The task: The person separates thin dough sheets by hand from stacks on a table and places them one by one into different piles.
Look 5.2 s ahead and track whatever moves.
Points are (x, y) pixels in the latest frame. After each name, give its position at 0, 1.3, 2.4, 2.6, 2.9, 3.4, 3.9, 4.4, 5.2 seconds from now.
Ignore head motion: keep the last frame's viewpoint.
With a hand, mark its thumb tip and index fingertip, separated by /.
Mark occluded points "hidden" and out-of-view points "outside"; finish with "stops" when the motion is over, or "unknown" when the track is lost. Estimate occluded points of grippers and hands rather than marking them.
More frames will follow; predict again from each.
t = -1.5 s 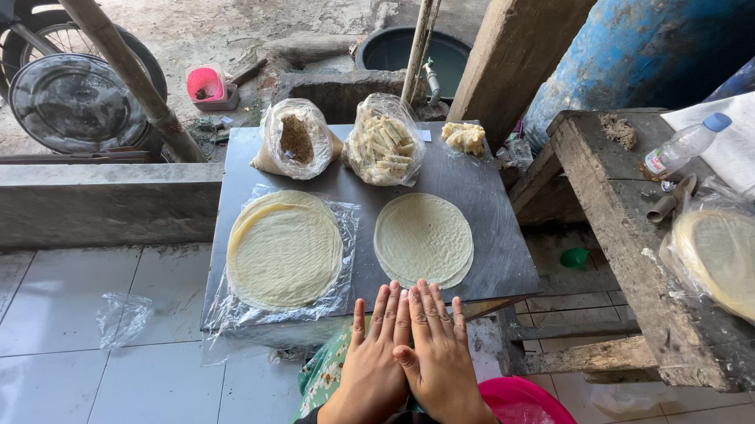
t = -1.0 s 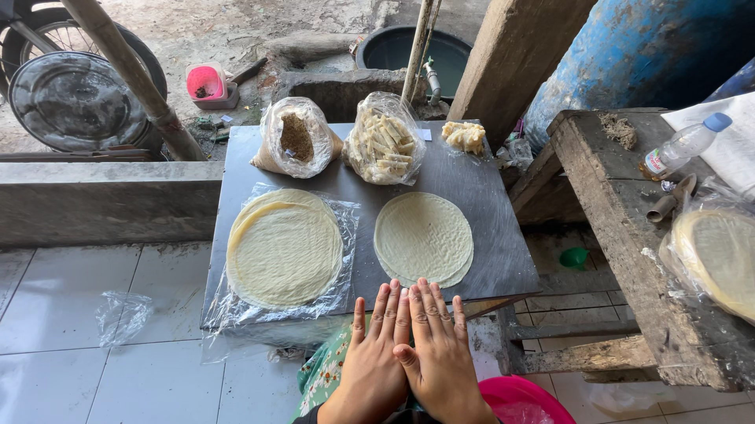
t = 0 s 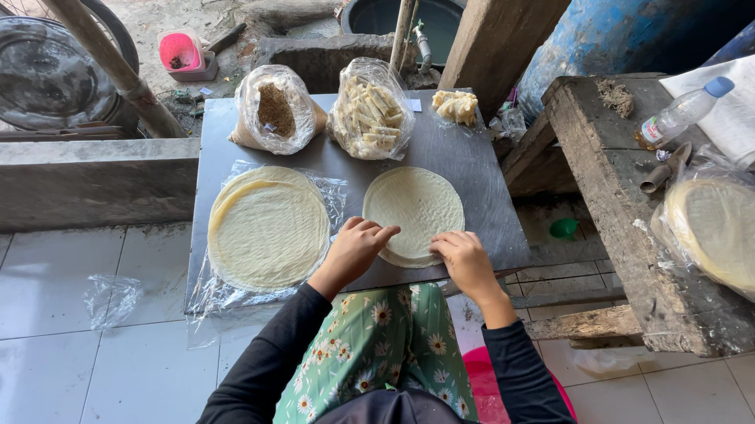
small bunch of round dough sheets: (269, 231) (269, 231) (269, 231) (269, 231) (269, 231) (265, 230) (279, 238) (269, 259) (321, 294)
left hand: (382, 240)/(395, 227) (383, 257)/(399, 243) (291, 296)/(281, 262) (275, 286)/(272, 267) (281, 282)/(280, 261) (280, 281)/(282, 260) (278, 265)/(273, 235) (274, 304)/(228, 293) (268, 298)/(263, 260)
right hand: (438, 251)/(432, 247) (441, 258)/(437, 250) (389, 265)/(384, 259) (327, 277)/(320, 272) (302, 281)/(295, 273) (304, 279)/(296, 270) (316, 241)/(312, 240) (287, 267)/(285, 265) (442, 203)/(432, 211)

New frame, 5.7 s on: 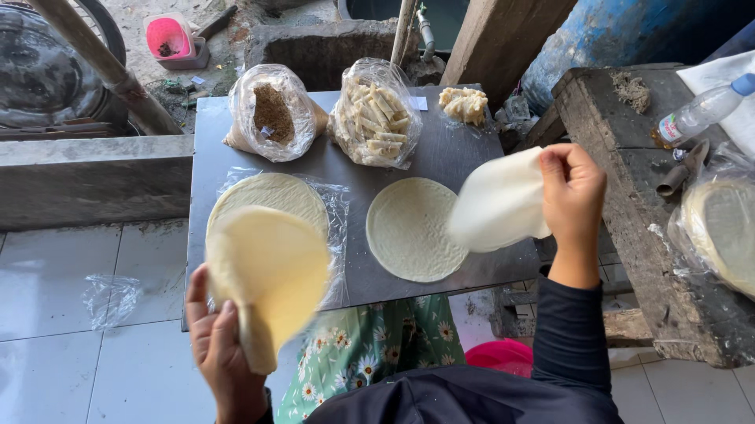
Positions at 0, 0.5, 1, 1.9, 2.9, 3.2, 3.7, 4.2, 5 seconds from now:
small bunch of round dough sheets: (269, 280) (266, 305) (260, 298) (273, 293) (310, 267) (331, 263) (343, 263) (349, 312) (222, 317)
thin round dough sheet: (501, 203) (423, 223) (420, 224) stops
thin round dough sheet: hidden hidden hidden hidden hidden hidden hidden (401, 301) (513, 165)
left hand: (230, 309)/(205, 267) (223, 310)/(191, 279) (241, 306)/(212, 277) (257, 303)/(231, 272) (310, 278)/(295, 260) (342, 284)/(328, 259) (361, 289)/(354, 267) (308, 283)/(316, 260) (198, 312)/(182, 287)
right hand: (541, 151)/(539, 158) (381, 233)/(389, 231) (375, 256)/(382, 243) (458, 205)/(462, 205) (420, 274)/(423, 272) (411, 278)/(421, 252) (369, 307)/(379, 281) (414, 244)/(403, 252) (461, 180)/(460, 179)

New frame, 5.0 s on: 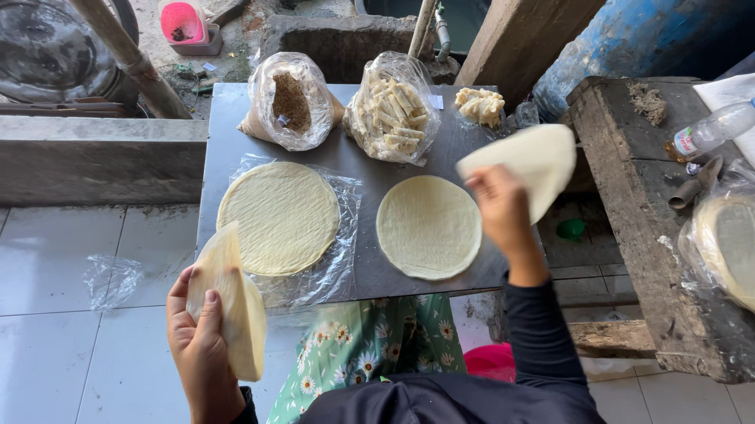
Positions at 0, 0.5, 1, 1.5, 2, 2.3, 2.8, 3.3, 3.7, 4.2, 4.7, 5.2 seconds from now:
small bunch of round dough sheets: (232, 300) (234, 293) (310, 277) (354, 273) (355, 280) (366, 323) (300, 287) (271, 308) (277, 310) (281, 310) (347, 275) (433, 299)
thin round dough sheet: (527, 167) (431, 220) (429, 226) (429, 226) (429, 226) (429, 226) (429, 226) hidden hidden hidden hidden hidden
thin round dough sheet: hidden hidden hidden hidden hidden (406, 321) (520, 254) (430, 218) (428, 226) stops
left hand: (210, 293)/(195, 268) (216, 289)/(198, 266) (305, 279)/(294, 252) (375, 281)/(368, 259) (358, 280)/(353, 255) (342, 277)/(348, 254) (251, 280)/(250, 263) (240, 290)/(235, 271) (253, 289)/(249, 269) (261, 289)/(256, 269) (352, 306)/(355, 277) (422, 319)/(439, 308)
right hand: (474, 180)/(474, 179) (411, 254)/(403, 245) (395, 275)/(397, 257) (390, 273)/(380, 274) (397, 270)/(385, 264) (416, 271)/(394, 272) (569, 214)/(563, 216) (403, 240)/(399, 232) (408, 258)/(398, 249) (402, 267)/(399, 253) (412, 298)/(411, 246) (431, 298)/(397, 267)

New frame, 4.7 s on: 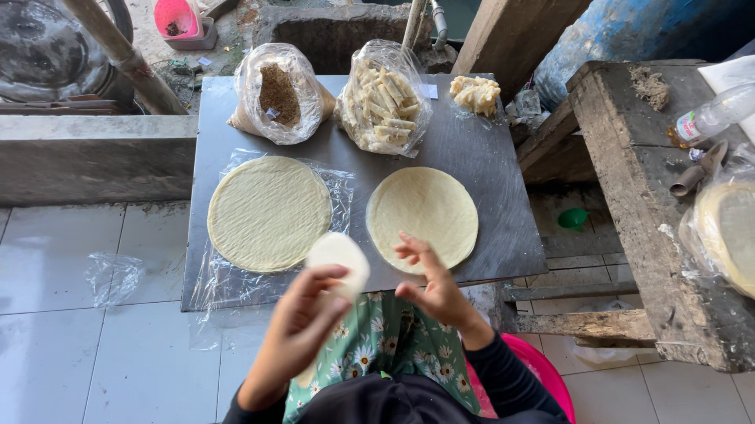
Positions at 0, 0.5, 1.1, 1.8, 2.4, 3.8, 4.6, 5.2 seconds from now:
small bunch of round dough sheets: (335, 271) (427, 293) (429, 281) (423, 217) (419, 218) (430, 218) stops
thick stack of round dough sheets: (269, 213) (269, 213) (269, 213) (269, 213) (269, 213) (267, 147) (383, 230) (399, 225)
left hand: (344, 302)/(346, 273) (413, 314)/(429, 302) (406, 280)/(420, 256) (393, 182)/(393, 167) (390, 188)/(391, 167) (268, 258)/(225, 236) (335, 273)/(379, 247) (385, 274)/(397, 269)
right hand: (405, 292)/(404, 240) (425, 292)/(391, 262) (429, 299)/(427, 286) (446, 184)/(453, 183) (445, 188)/(455, 188) (322, 161)/(315, 163) (370, 303)/(375, 276) (403, 267)/(405, 259)

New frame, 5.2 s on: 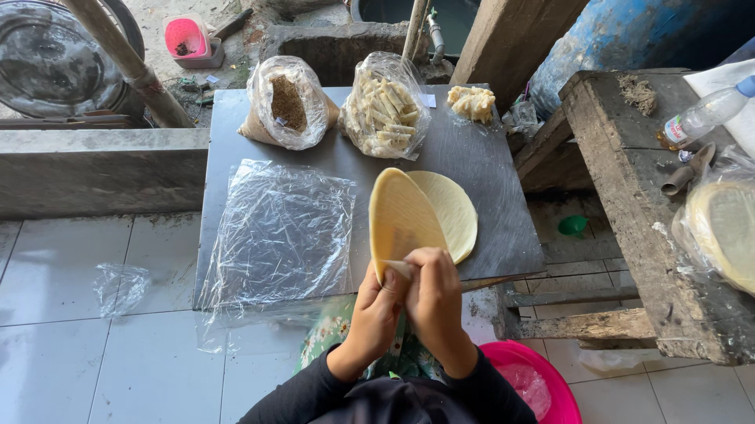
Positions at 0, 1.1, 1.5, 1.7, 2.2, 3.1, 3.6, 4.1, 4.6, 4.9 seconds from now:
thick stack of round dough sheets: (405, 224) (292, 292) (227, 263) (243, 260) (261, 264) (282, 270) (302, 271) (314, 269) (358, 251) (374, 256)
thin round dough sheet: hidden (476, 188) (445, 186) (425, 218) (418, 222) (418, 222) (417, 221) (420, 226) stops
left hand: (391, 273)/(402, 268) (214, 298)/(228, 280) (177, 298)/(179, 275) (192, 289)/(198, 268) (216, 294)/(219, 271) (242, 301)/(245, 277) (260, 299)/(263, 275) (275, 296)/(278, 269) (329, 277)/(330, 248) (346, 287)/(343, 261)
right hand: (409, 264)/(411, 257) (527, 136)/(522, 140) (413, 198)/(413, 199) (395, 230)/(395, 221) (384, 241)/(385, 234) (437, 176)/(441, 169) (434, 174)/(440, 173) (411, 186)/(421, 171) (360, 305)/(360, 282) (359, 325)/(375, 281)

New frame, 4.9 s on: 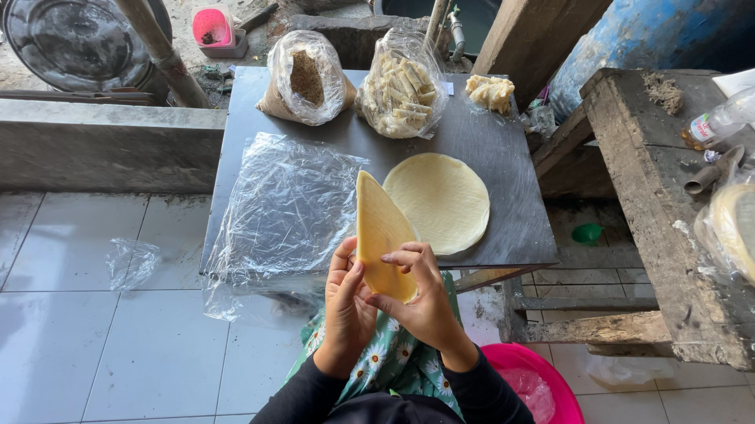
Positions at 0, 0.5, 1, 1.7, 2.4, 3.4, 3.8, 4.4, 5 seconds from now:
thick stack of round dough sheets: (385, 238) (395, 235) (393, 237) (382, 236) (388, 259) (269, 264) (253, 267) (284, 266) (300, 264)
thin round dough sheet: hidden hidden hidden hidden hidden (463, 150) (436, 205) stops
left hand: (357, 265)/(355, 240) (389, 279)/(380, 257) (402, 281)/(387, 253) (357, 280)/(364, 254) (359, 285)/(369, 258) (199, 288)/(222, 260) (191, 293)/(210, 265) (223, 286)/(240, 260) (240, 284)/(261, 264)
right hand: (368, 300)/(386, 258) (400, 280)/(410, 267) (418, 272)/(419, 269) (369, 271)/(377, 261) (377, 288)/(379, 278) (450, 165)/(450, 162) (400, 220)/(401, 210) (462, 182)/(473, 178) (468, 204)/(487, 203)

